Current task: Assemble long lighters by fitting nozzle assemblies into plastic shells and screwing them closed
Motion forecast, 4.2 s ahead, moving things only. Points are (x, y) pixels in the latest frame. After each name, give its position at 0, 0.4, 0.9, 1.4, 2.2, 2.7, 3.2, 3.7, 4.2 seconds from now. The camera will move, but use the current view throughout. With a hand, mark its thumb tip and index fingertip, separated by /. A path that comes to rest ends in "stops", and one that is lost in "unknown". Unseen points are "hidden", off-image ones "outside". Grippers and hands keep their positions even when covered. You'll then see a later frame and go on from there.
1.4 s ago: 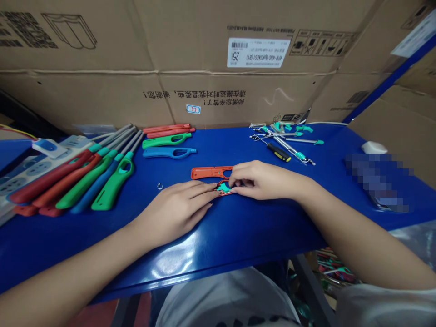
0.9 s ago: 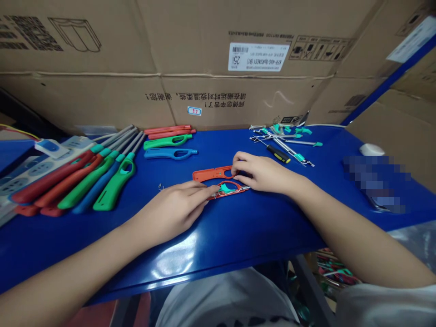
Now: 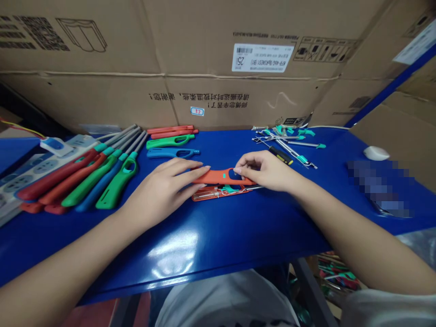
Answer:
orange lighter shell cover half: (219, 177) (218, 188) (217, 190) (217, 190) (217, 185) (213, 181) (210, 188) (209, 191) (201, 180)
orange lighter body with teal trigger and nozzle: (219, 192) (218, 195) (217, 194) (217, 194) (217, 188) (213, 183) (210, 189) (209, 191) (201, 181)
left hand: (201, 185)/(209, 170) (205, 196)/(209, 185) (202, 202)/(206, 190) (204, 201)/(207, 191) (203, 192)/(203, 187) (206, 191)/(205, 175) (210, 198)/(208, 190) (211, 198)/(205, 198) (201, 187)/(198, 183)
right hand: (233, 170)/(238, 175) (232, 196)/(227, 183) (231, 199)/(226, 184) (233, 198)/(226, 184) (231, 190)/(233, 188) (234, 174)/(241, 180) (231, 183)/(223, 183) (222, 194)/(217, 181) (246, 169)/(246, 168)

